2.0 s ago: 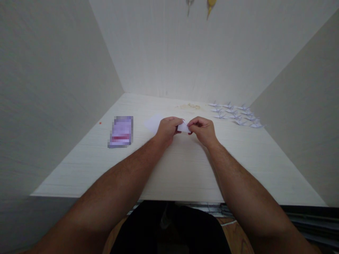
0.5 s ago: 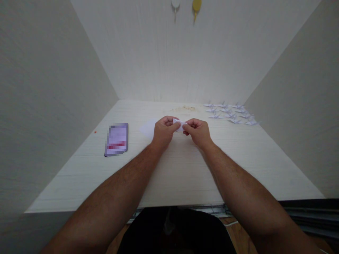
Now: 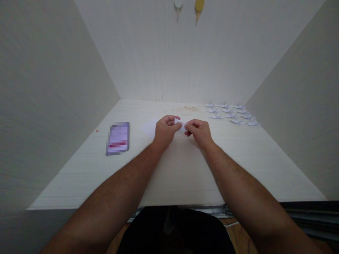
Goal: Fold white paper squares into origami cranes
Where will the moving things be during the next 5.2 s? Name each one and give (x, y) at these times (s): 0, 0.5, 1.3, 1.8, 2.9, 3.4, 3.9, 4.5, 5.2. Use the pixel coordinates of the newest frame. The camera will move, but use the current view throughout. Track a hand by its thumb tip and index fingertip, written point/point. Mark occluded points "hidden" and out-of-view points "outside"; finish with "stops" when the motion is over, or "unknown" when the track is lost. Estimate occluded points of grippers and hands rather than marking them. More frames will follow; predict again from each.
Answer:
left hand: (183, 124)/(179, 120) (186, 126)/(182, 125) (183, 122)/(182, 123) (185, 123)/(182, 122) (184, 122)/(180, 123) (185, 124)/(182, 123) (181, 118)/(181, 124) (182, 122)/(179, 125) (185, 127)/(183, 128)

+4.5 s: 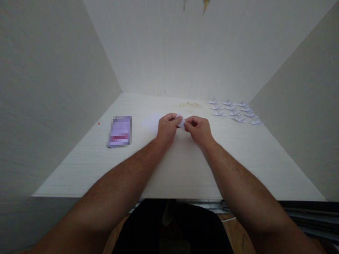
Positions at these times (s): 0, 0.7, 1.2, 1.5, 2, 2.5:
partly folded white paper square: (181, 122) (186, 125) (185, 127) (187, 128) (186, 125) (182, 118)
left hand: (183, 118)/(181, 121) (186, 123)/(184, 124) (186, 123)/(183, 125) (188, 124)/(184, 126) (186, 123)/(181, 124) (182, 119)/(177, 118)

